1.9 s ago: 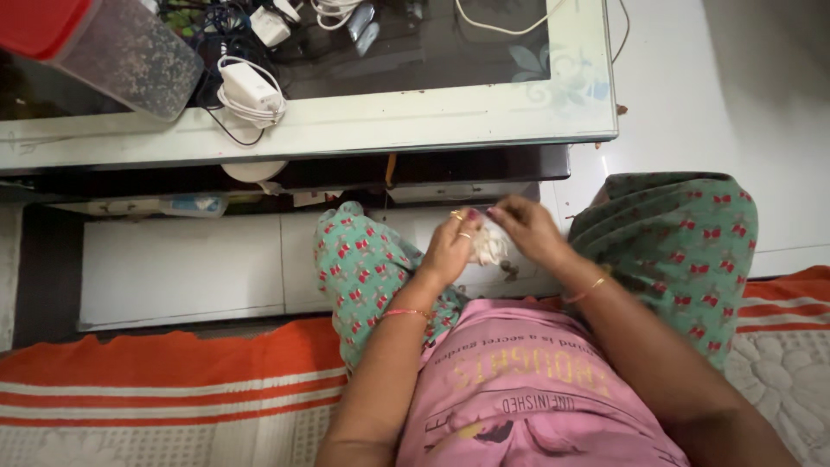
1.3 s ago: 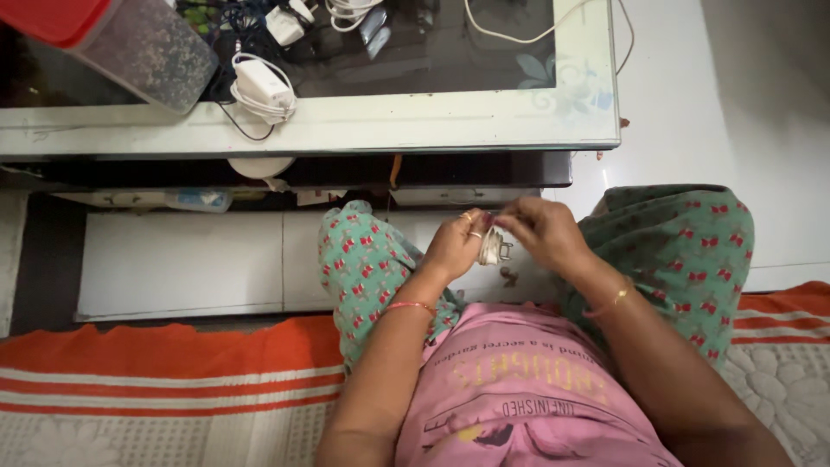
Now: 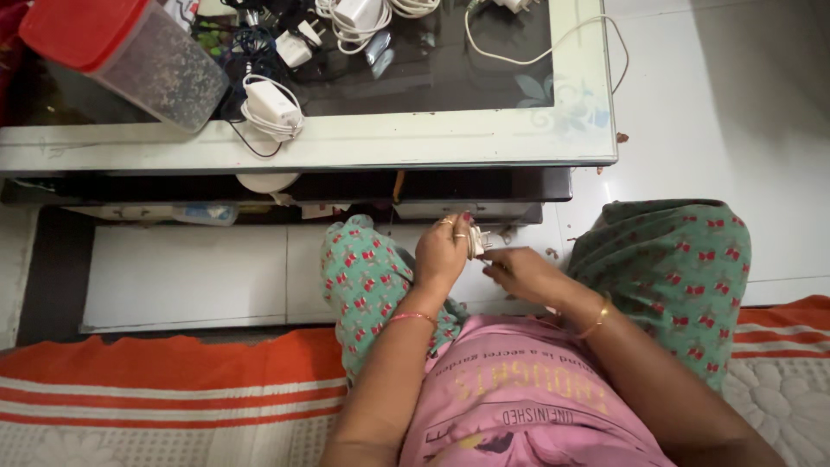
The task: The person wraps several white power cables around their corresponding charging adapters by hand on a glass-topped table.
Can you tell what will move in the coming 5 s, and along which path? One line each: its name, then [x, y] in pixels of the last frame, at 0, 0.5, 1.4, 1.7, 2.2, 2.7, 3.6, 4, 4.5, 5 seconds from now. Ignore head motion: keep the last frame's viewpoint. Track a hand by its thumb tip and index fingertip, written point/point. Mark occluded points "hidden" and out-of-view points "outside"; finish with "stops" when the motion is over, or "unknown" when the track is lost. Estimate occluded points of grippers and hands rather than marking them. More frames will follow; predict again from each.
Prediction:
small white charger with cable: [475, 241] [497, 267] [472, 244] [480, 253] [486, 253] [488, 256] [480, 249] [478, 247] [482, 240] [453, 189]
left hand: [465, 216]/[463, 218] [496, 238]/[496, 250] [448, 210]/[478, 227] [457, 215]/[484, 233] [464, 218]/[483, 234] [474, 220]/[487, 235] [467, 216]/[483, 232] [463, 215]/[477, 232] [456, 219]/[478, 231] [424, 188]/[434, 182]
right hand: [486, 270]/[483, 261] [517, 233]/[514, 231] [498, 241]/[492, 240] [494, 248]/[482, 240] [497, 245]/[485, 235] [502, 256]/[480, 236] [496, 257]/[490, 234] [493, 253]/[498, 227] [505, 235]/[503, 220] [498, 225]/[484, 214]

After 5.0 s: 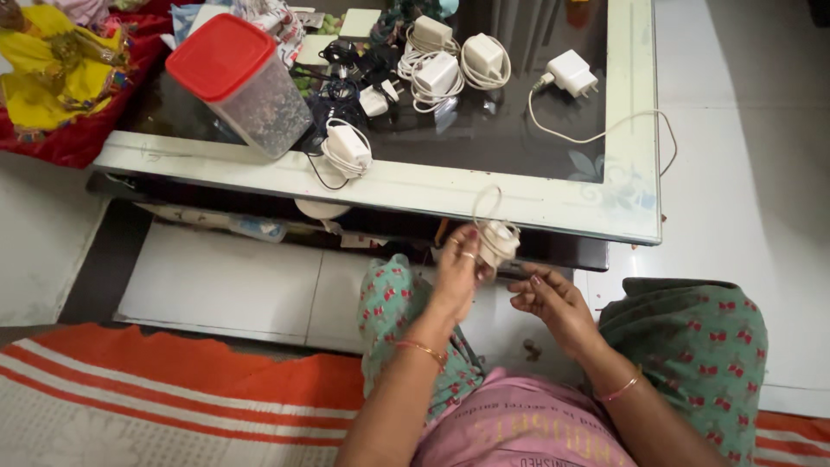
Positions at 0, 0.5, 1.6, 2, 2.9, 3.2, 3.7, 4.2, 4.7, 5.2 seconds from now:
small white charger with cable: [497, 241] [437, 149] [408, 152] stops
larger white charger with cable: [571, 73] [571, 73] [571, 73] [566, 76] [570, 296] [538, 284] [540, 355] [524, 306] [532, 360] [539, 321]
left hand: [472, 235]/[482, 232] [421, 143]/[416, 134] [456, 161]/[455, 147] [470, 163]/[455, 149] [561, 296]/[556, 263] [539, 290]/[521, 264] [537, 343]/[542, 323] [523, 300]/[515, 279] [535, 343]/[543, 330] [528, 309]/[537, 305]
right hand: [538, 281]/[524, 268] [515, 283]/[504, 276] [597, 150]/[609, 134] [557, 95]/[568, 57] [577, 323]/[579, 289] [558, 374]/[548, 336] [576, 358]/[574, 345] [522, 372]/[525, 372] [554, 347]/[555, 343] [557, 328]/[546, 315]

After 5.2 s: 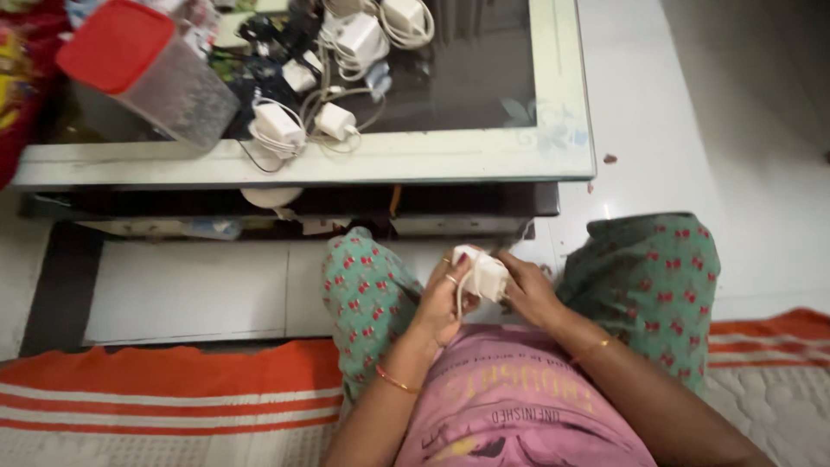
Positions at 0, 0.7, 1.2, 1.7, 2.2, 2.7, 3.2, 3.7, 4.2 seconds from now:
larger white charger with cable: [481, 272] [537, 325] [523, 310] [519, 301] [509, 285] [517, 291] [477, 269] [486, 278] [489, 291]
left hand: [465, 261]/[476, 257] [540, 299]/[557, 307] [528, 284]/[538, 295] [515, 270]/[531, 288] [497, 258]/[516, 278] [500, 272]/[512, 270] [471, 260]/[459, 250] [464, 259]/[477, 264] [486, 270]/[481, 268]
right hand: [499, 277]/[489, 267] [580, 293]/[580, 289] [573, 217]/[570, 211] [574, 265]/[567, 240] [544, 282]/[536, 280] [519, 245]/[519, 243] [485, 312]/[487, 308] [499, 259]/[497, 260] [507, 272]/[505, 274]

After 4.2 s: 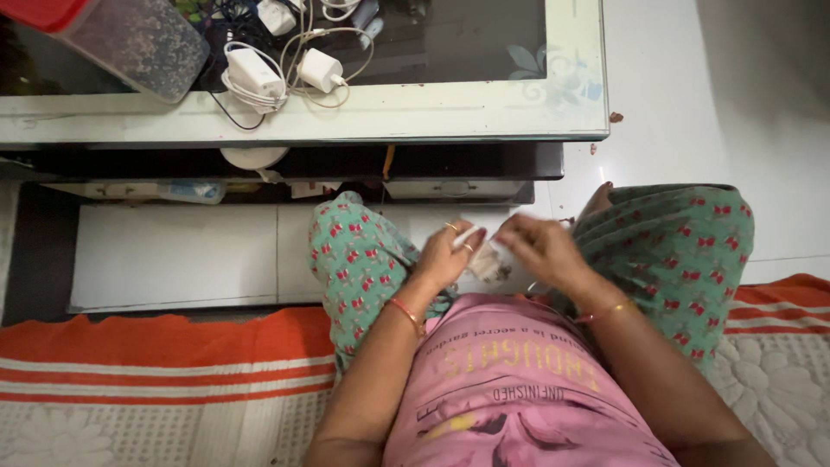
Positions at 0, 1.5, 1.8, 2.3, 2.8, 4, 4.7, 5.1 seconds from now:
larger white charger with cable: [482, 257] [469, 237] [470, 244] [474, 253] [472, 248] [486, 224] [511, 203] [511, 206]
left hand: [480, 233]/[474, 231] [450, 212]/[453, 216] [473, 228]/[460, 226] [459, 221]/[483, 230] [455, 218]/[477, 227] [457, 213]/[476, 205] [484, 237]/[483, 222] [484, 237]/[486, 220]
right hand: [503, 237]/[501, 238] [469, 280]/[462, 274] [481, 274]/[471, 267] [488, 228]/[476, 215] [491, 240]/[476, 208] [494, 224]/[488, 204] [524, 208]/[512, 183] [517, 216]/[512, 185]

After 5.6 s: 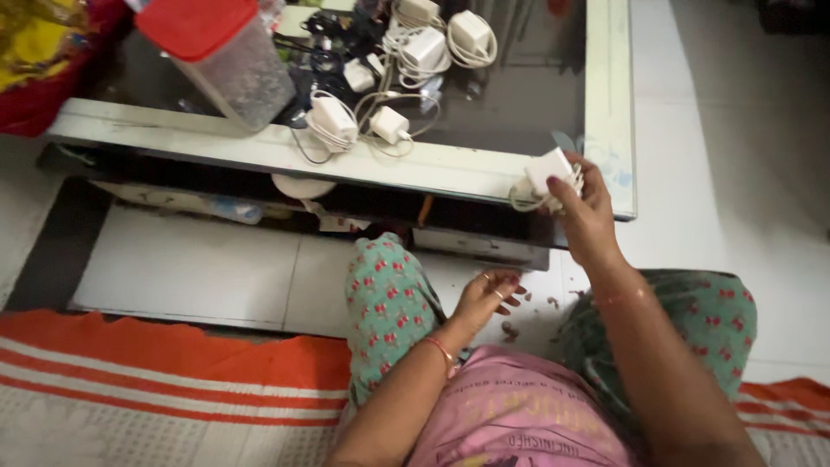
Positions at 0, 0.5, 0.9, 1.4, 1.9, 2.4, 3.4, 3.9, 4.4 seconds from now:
larger white charger with cable: [552, 175] [489, 104] [499, 96] stops
left hand: [512, 282]/[517, 277] [512, 287]/[516, 280] [512, 288]/[515, 281] [513, 287]/[510, 279] [499, 289]/[496, 280] [514, 258]/[511, 255] [471, 253]/[502, 218] unknown
right hand: [555, 182]/[562, 156] [490, 92]/[511, 80] [530, 99]/[536, 84] [525, 236]/[530, 208] [528, 270]/[524, 257] [521, 232]/[517, 216] [662, 268]/[675, 214] [727, 286]/[710, 278] [700, 236]/[690, 235]

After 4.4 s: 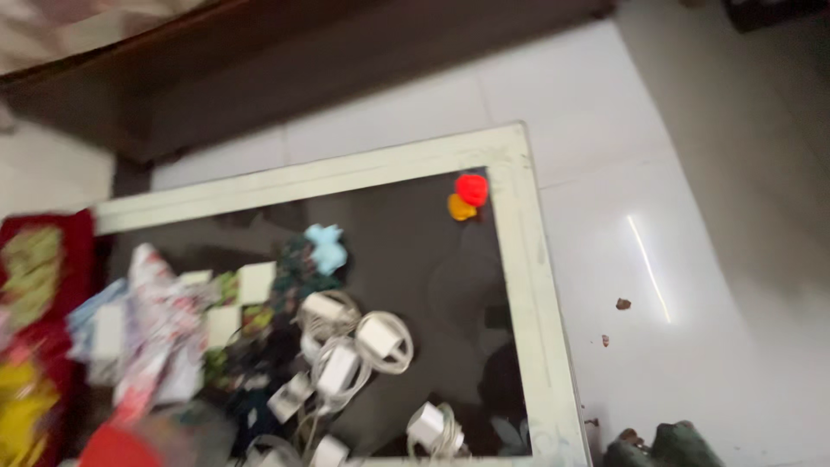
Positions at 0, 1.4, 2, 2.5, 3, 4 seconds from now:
left hand: [439, 460]/[439, 448] [465, 410]/[466, 404] [631, 422]/[622, 409] [687, 374]/[676, 368] [704, 300]/[687, 296] [559, 403]/[543, 398]
right hand: [632, 461]/[630, 444] [492, 331]/[493, 323] [582, 413]/[567, 409] [639, 333]/[618, 337] [630, 234]/[614, 247] [416, 347]/[414, 326]

